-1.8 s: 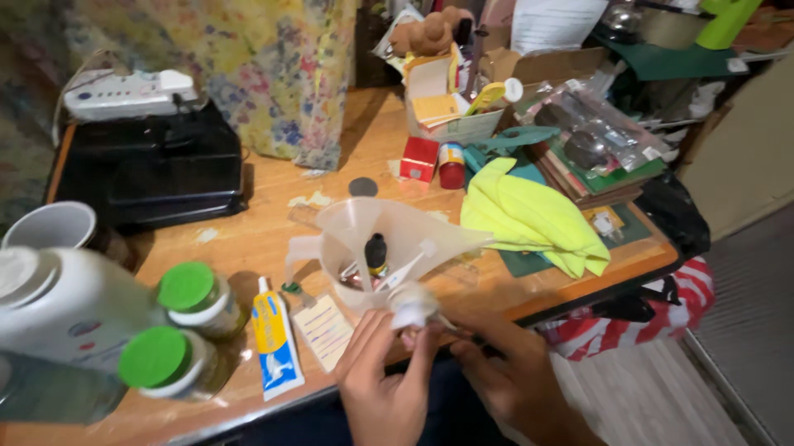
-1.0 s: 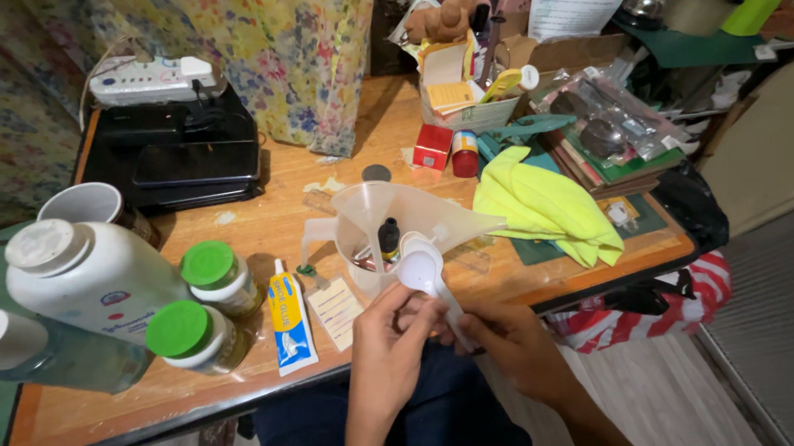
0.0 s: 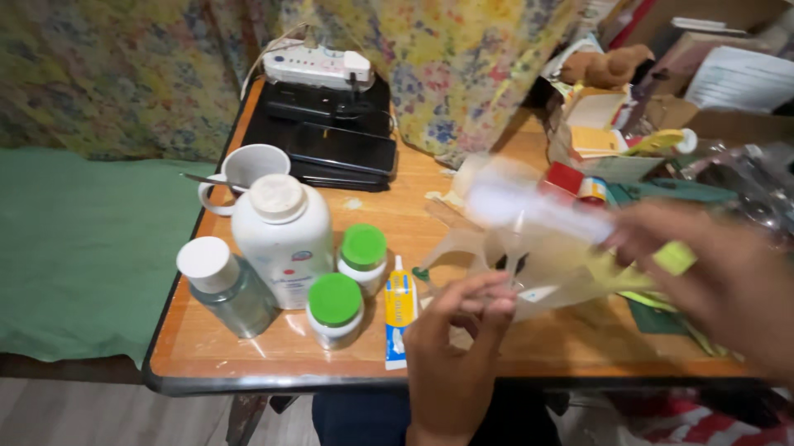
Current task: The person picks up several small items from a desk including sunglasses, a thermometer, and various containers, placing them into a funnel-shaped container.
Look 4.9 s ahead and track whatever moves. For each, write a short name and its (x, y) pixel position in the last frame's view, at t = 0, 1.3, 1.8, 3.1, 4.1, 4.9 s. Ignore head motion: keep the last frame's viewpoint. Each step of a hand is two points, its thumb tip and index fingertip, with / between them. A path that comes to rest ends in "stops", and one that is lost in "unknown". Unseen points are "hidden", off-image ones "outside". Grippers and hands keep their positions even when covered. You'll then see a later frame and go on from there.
white plastic spoons: (521, 204) (371, 202) stops
small translucent funnel: (515, 226) (515, 226) (515, 226) (535, 181) (505, 142) (493, 124)
white digital thermometer with blue end: (553, 284) (553, 284) (553, 284) (553, 284) (515, 281) (562, 178)
clear plastic thermometer case: (560, 281) (560, 281) (560, 281) (560, 281) (520, 279) (579, 178)
left hand: (503, 299)/(499, 281) (436, 348)/(434, 345) (704, 441)/(689, 369) (519, 265)/(507, 221) (500, 151)/(497, 134) (518, 169)/(517, 151)
right hand: (613, 252)/(592, 223) (628, 177)/(615, 157) (655, 356)/(618, 335) (555, 221)/(540, 146) (574, 278)/(553, 268) (607, 185)/(593, 179)

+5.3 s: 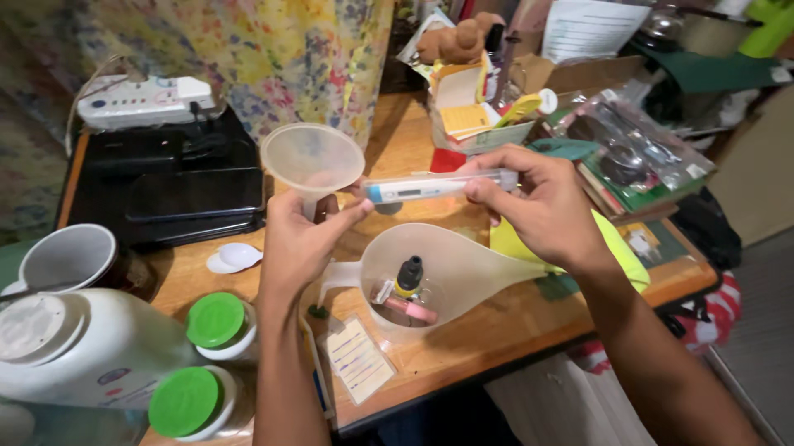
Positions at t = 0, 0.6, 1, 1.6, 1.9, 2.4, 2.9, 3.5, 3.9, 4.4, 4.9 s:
small translucent funnel: (311, 165) (311, 147) (299, 149) (307, 151) (299, 143) (295, 148) (291, 156) (239, 153) (259, 161) (261, 157) (269, 157)
white digital thermometer with blue end: (428, 188) (426, 173) (391, 143) (398, 155) (389, 175) (390, 158) (389, 132) (358, 165) (377, 168) (388, 158) (390, 164)
clear plastic thermometer case: (445, 186) (443, 171) (413, 131) (452, 108) (486, 167) (483, 220) hidden hidden hidden hidden hidden
left hand: (368, 206)/(362, 183) (360, 181)/(352, 171) (344, 182)/(337, 164) (344, 185)/(344, 178) (336, 177)/(338, 164) (334, 171)/(335, 161) (344, 173)/(340, 161) (315, 168)/(298, 139) (334, 178)/(331, 165) (338, 175)/(335, 161) (344, 177)/(340, 164)
right hand: (470, 187)/(465, 178) (472, 168)/(469, 154) (431, 116)/(432, 102) (480, 83)/(478, 79) (528, 151)/(530, 151) (490, 209)/(496, 198) (363, 161)/(358, 146) (403, 166)/(375, 152) (421, 163)/(393, 156) (436, 158)/(420, 145) (430, 161)/(422, 155)

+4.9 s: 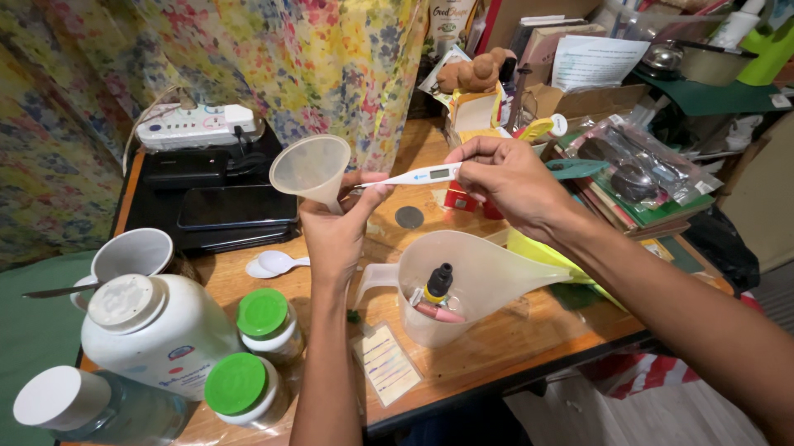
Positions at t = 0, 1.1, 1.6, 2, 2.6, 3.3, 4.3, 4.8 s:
small translucent funnel: (313, 171) (314, 172) (316, 172) (332, 170) (324, 173) (332, 175) (337, 179) (348, 178)
white digital thermometer with blue end: (422, 176) (424, 177) (426, 178) (451, 176) (557, 187) (603, 210) (574, 209) (549, 207)
left hand: (382, 186)/(378, 175) (383, 188)/(378, 177) (386, 189)/(381, 177) (395, 196)/(385, 181) (385, 184)/(375, 197) (385, 183)/(382, 193) (381, 190)/(383, 198) (379, 194)/(382, 195)
right hand: (457, 174)/(450, 168) (459, 176)/(452, 171) (462, 176)/(455, 170) (490, 175)/(478, 164) (594, 191)/(583, 177) (634, 202)/(639, 190) (601, 196)/(604, 189) (541, 215)/(529, 209)

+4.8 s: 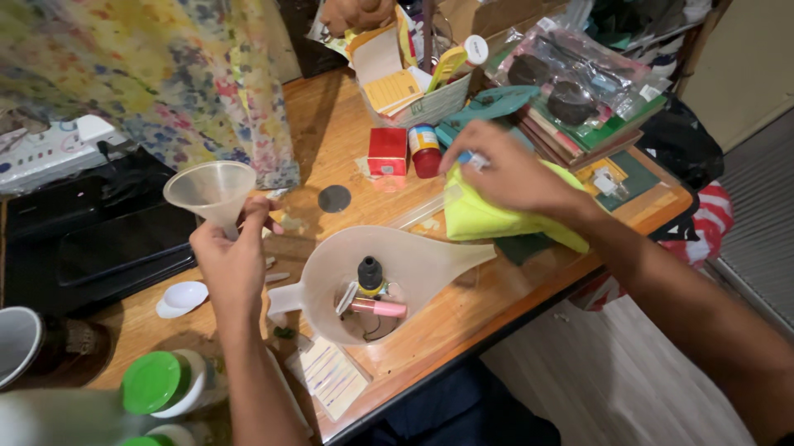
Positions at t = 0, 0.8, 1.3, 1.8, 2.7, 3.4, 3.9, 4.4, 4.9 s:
small translucent funnel: (212, 193) (126, 228) (88, 235) (90, 243) (92, 243) (97, 251) (23, 291) (40, 279) (256, 209)
white digital thermometer with blue end: (470, 162) (398, 146) (314, 127) (173, 192) (289, 252) (296, 227) (352, 232) (515, 251) hidden
clear plastic thermometer case: (424, 212) (276, 205) (259, 263) (268, 290) (261, 285) (279, 250) (349, 246) (523, 255) hidden
left hand: (260, 201)/(268, 200) (242, 205)/(217, 186) (212, 198)/(232, 205) (220, 208)/(257, 216) (217, 206)/(254, 214) (217, 227)/(253, 207) (164, 233)/(200, 209) (151, 241)/(176, 190) (280, 218)/(283, 213)
right hand: (463, 174)/(450, 170) (348, 224)/(339, 184) (304, 139)/(255, 91) (134, 139)/(100, 111) (273, 225)/(239, 180) (329, 232)/(317, 217) (396, 246)/(382, 224) (542, 266)/(529, 252) (467, 284)/(467, 266)

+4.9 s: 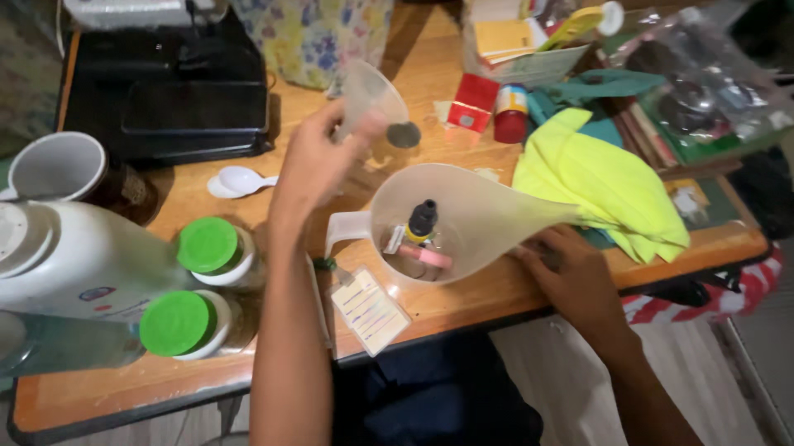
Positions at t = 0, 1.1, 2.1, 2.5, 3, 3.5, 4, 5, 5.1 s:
small translucent funnel: (367, 102) (385, 139) stops
small black bottle with yellow label: (422, 222) (422, 222) (422, 222) (422, 222) (455, 177) (487, 132) (477, 174) (491, 164) (491, 164)
pink lip gloss tube: (423, 255) (423, 255) (423, 255) (423, 255) (423, 255) (423, 255) (423, 255) (397, 241) (401, 233)
small white and silver clip: (395, 239) (384, 212) hidden hidden hidden hidden hidden hidden hidden
left hand: (372, 123)/(366, 123) (343, 113)/(347, 101) (381, 135)/(387, 134) (380, 131)/(386, 129) (376, 129)/(382, 126) (376, 127)/(382, 125) (395, 142)/(401, 135) (386, 133)/(394, 134) (384, 131)/(392, 134)
right hand: (523, 252)/(527, 235) (433, 246)/(403, 240) (491, 193)/(477, 194) (484, 205)/(456, 189) (447, 230)/(445, 214) (521, 130)/(525, 104) (493, 165)/(495, 156) (433, 255)/(406, 259) (436, 249)/(412, 251)

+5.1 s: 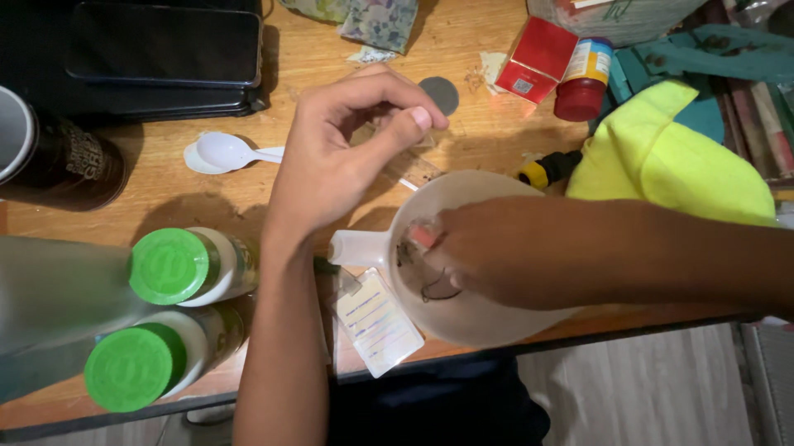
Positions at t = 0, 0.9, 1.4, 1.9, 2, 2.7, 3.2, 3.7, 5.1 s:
pink lip gloss tube: (423, 235) (651, 139) (541, 173) (537, 168) (536, 167) (536, 167) (536, 167) (536, 167) hidden
small metal ring: (473, 242) (473, 242) (473, 242) (473, 242) hidden hidden hidden hidden (468, 195)
left hand: (423, 116)/(434, 119) (427, 118)/(438, 116) (433, 124)/(444, 124) (443, 130)/(453, 126) (441, 125)/(451, 125) (433, 127)/(444, 127) (436, 125)/(447, 125) (434, 126)/(445, 125) (451, 189)/(458, 153)
right hand: (466, 269)/(434, 262) (730, 146)/(651, 141) (541, 156)/(542, 176) (570, 197)/(555, 170) (548, 272)/(536, 253) (473, 264)/(474, 261) (485, 255)/(481, 256) (472, 264)/(472, 261) (523, 266)/(513, 242)

